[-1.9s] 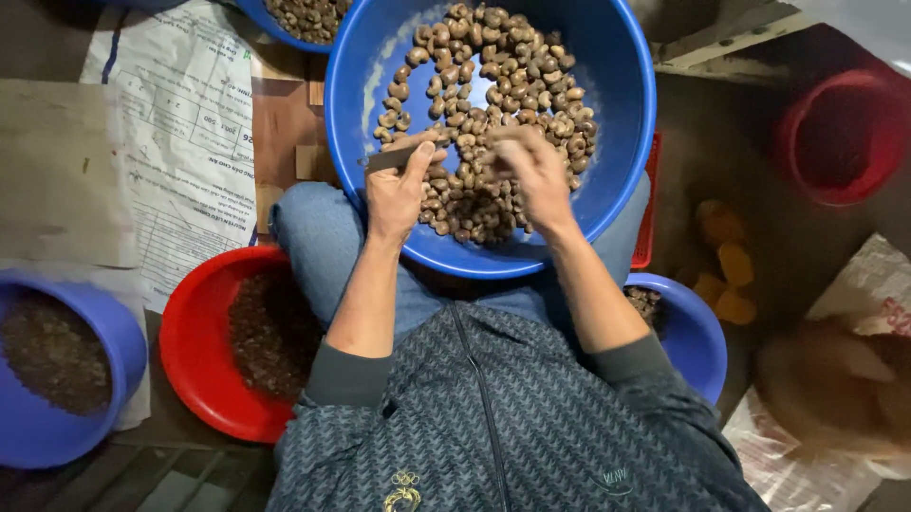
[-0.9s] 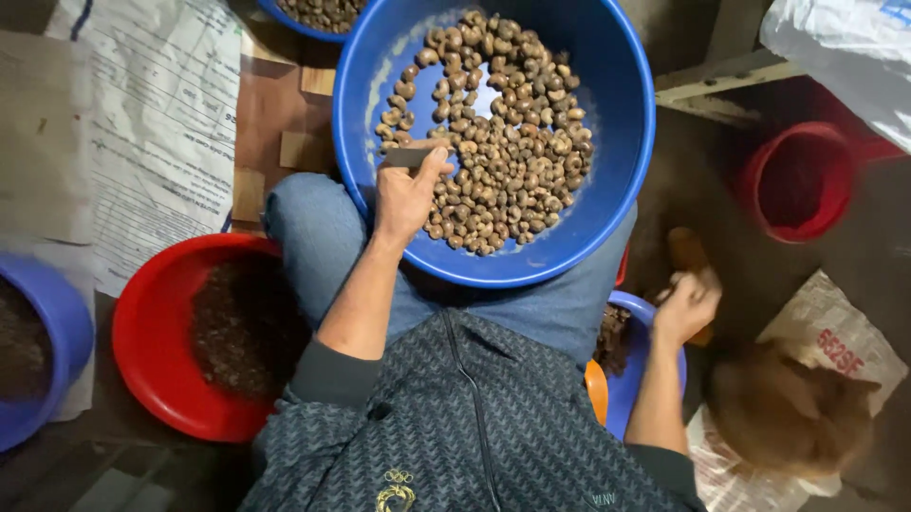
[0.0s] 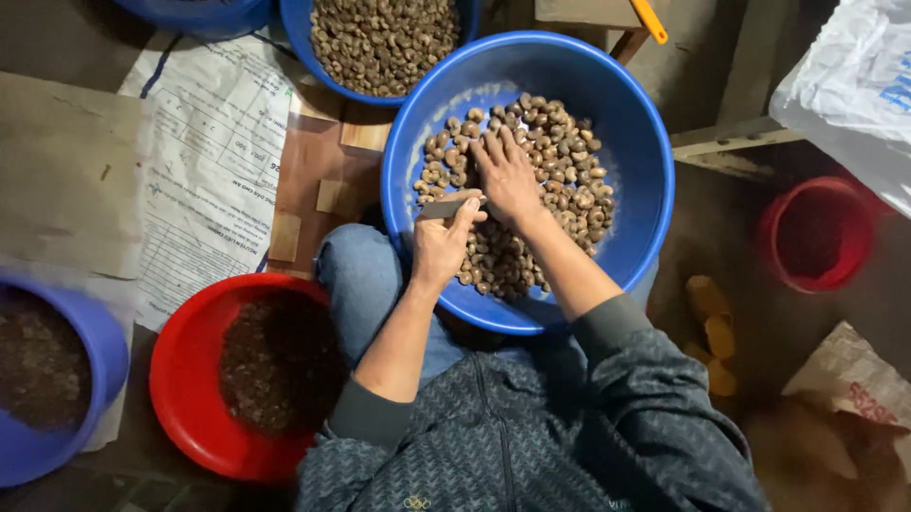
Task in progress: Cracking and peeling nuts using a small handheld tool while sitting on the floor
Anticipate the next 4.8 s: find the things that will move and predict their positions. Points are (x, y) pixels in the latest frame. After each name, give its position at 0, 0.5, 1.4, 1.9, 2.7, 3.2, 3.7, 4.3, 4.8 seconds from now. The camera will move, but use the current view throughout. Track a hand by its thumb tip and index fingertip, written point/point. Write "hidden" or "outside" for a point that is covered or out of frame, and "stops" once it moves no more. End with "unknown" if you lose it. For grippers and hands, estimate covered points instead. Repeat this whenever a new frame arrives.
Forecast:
small flat metal knife: (444, 209) (452, 215) (464, 222) (460, 215) (468, 214) (459, 216) stops
left hand: (474, 204)/(478, 195) (482, 209)/(487, 203) (501, 215)/(505, 210) (493, 207)/(499, 199) (502, 212)/(507, 205) (498, 212)/(505, 205) (506, 215)/(507, 205) (495, 210)/(498, 197) (502, 213)/(505, 203)
right hand: (480, 166)/(472, 142) (514, 201)/(519, 183) (509, 218)/(513, 201) (500, 220)/(511, 196) (497, 220)/(507, 197) (498, 220)/(509, 196) (504, 212)/(500, 196) (505, 215)/(506, 190) (501, 213)/(507, 198)

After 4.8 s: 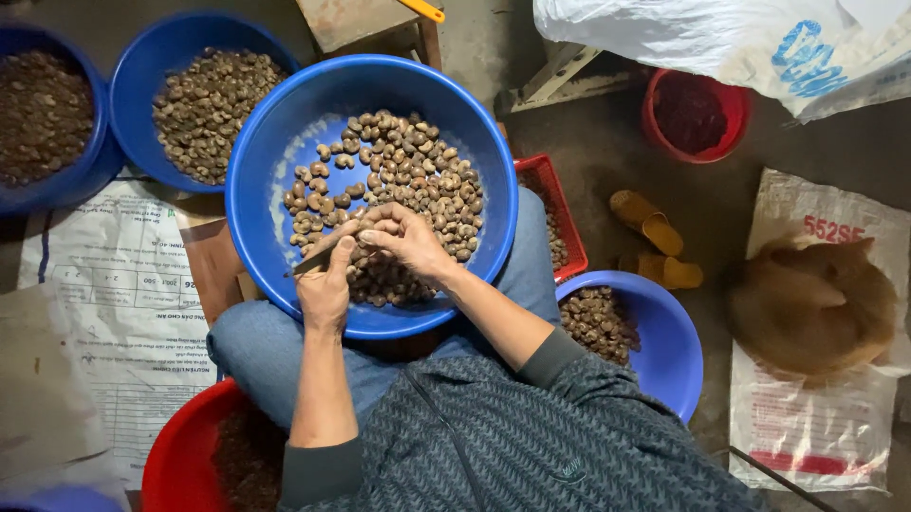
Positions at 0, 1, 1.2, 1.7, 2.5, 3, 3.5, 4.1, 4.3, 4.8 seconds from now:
small flat metal knife: (316, 260) (307, 257) (300, 260) (287, 262) (291, 262) (315, 262) stops
brown cashew nut: hidden hidden hidden hidden (342, 228) (360, 233) stops
left hand: (353, 238)/(354, 228) (341, 239)/(343, 233) (326, 240)/(331, 232) (309, 242)/(309, 229) (312, 235)/(315, 224) (343, 240)/(349, 229) (344, 240)/(348, 229) (352, 242)/(357, 234) stops
right hand: (370, 234)/(372, 218) (603, 305)/(603, 311) (604, 251)/(616, 245) (367, 202)/(346, 188) (360, 236)/(352, 229) (371, 237)/(367, 227) (373, 244)/(367, 219) (371, 242)/(373, 217) (371, 241)/(376, 220) (371, 246)/(375, 227)

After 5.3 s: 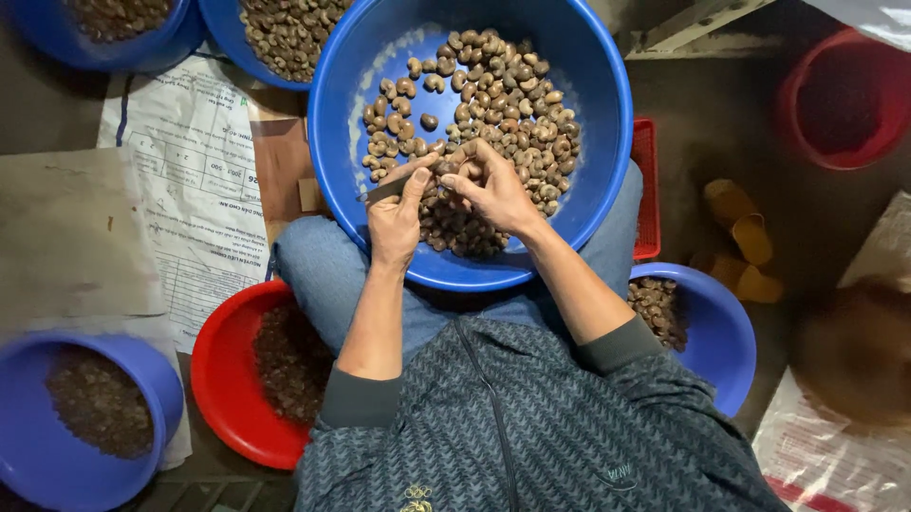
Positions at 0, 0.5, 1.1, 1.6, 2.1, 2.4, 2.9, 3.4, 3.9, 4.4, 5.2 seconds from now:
small flat metal knife: (390, 189) (397, 190) (394, 191) (394, 188) (391, 187) (388, 188) (387, 187) (385, 181) (391, 181) (386, 180) (350, 182)
brown cashew nut: (446, 169) (447, 165) (447, 171) (444, 177) (444, 177) (447, 175) (447, 176) (492, 157) hidden hidden hidden
left hand: (425, 172)/(433, 161) (432, 172)/(437, 161) (434, 178)/(440, 170) (433, 175)/(438, 167) (429, 176)/(434, 166) (425, 174)/(430, 165) (424, 171)/(428, 165) (425, 172)/(428, 166) (424, 170)/(427, 166) (419, 170)/(424, 165) (378, 161)/(383, 148)
right hand: (449, 179)/(454, 161) (450, 171)/(453, 149) (447, 184)/(452, 154) (441, 192)/(447, 157) (439, 193)/(448, 167) (437, 192)/(450, 163) (439, 195)/(453, 162) (484, 161)/(512, 135) (645, 250)/(668, 255) (654, 262)/(685, 258) (419, 122)/(411, 102)

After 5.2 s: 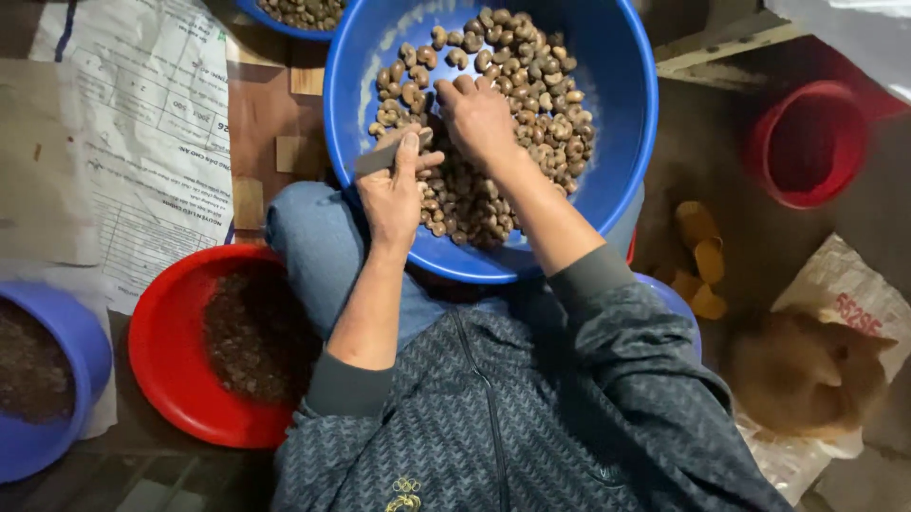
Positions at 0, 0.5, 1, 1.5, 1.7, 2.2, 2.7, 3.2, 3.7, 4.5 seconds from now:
small flat metal knife: (377, 159) (392, 162) (409, 166) (398, 163) (398, 162) (394, 160) (396, 159) (388, 159) (397, 161) (398, 166)
brown cashew nut: hidden (453, 128) (459, 149) stops
left hand: (412, 142)/(418, 129) (424, 138)/(429, 125) (447, 148)/(454, 138) (438, 146)/(447, 135) (439, 144)/(445, 135) (429, 143)/(436, 134) (431, 142)/(435, 133) (424, 141)/(426, 133) (431, 144)/(435, 135) (432, 145)/(437, 134)
right hand: (449, 105)/(445, 82) (462, 133)/(463, 110) (458, 158)/(466, 133) (453, 158)/(466, 132) (450, 160)/(463, 135) (457, 163)/(467, 140) (461, 162)/(471, 137) (466, 161)/(473, 140) (457, 164)/(462, 148) (454, 159)/(461, 128)

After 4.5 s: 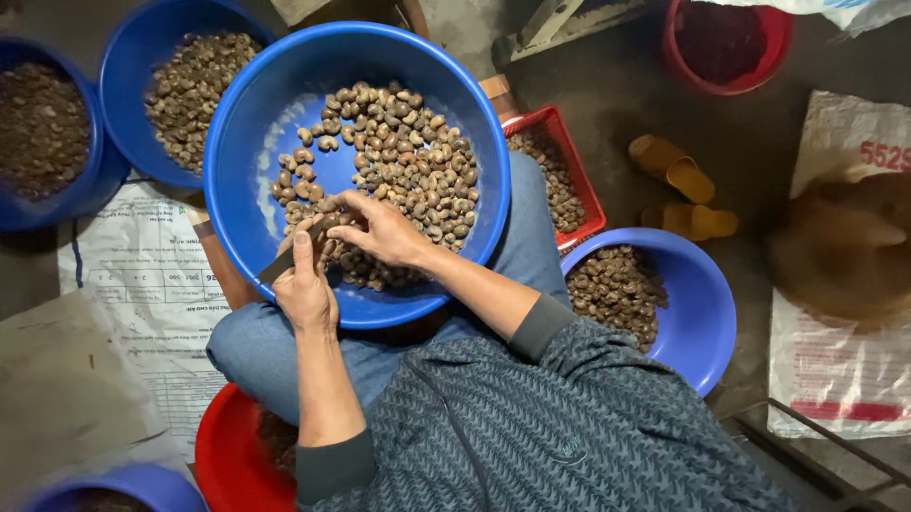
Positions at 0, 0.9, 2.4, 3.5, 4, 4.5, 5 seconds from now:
left hand: (299, 233)/(303, 221) (302, 235)/(305, 223) (322, 236)/(325, 228) (281, 245)/(284, 230) (283, 243)/(287, 227) (290, 232)/(292, 220) (308, 234)/(308, 221)
right hand: (330, 233)/(325, 205) (338, 235)/(330, 210) (595, 196)/(635, 174) (323, 217)/(320, 211) (325, 218)/(316, 209) (329, 223)/(329, 214) (333, 215)/(333, 214)

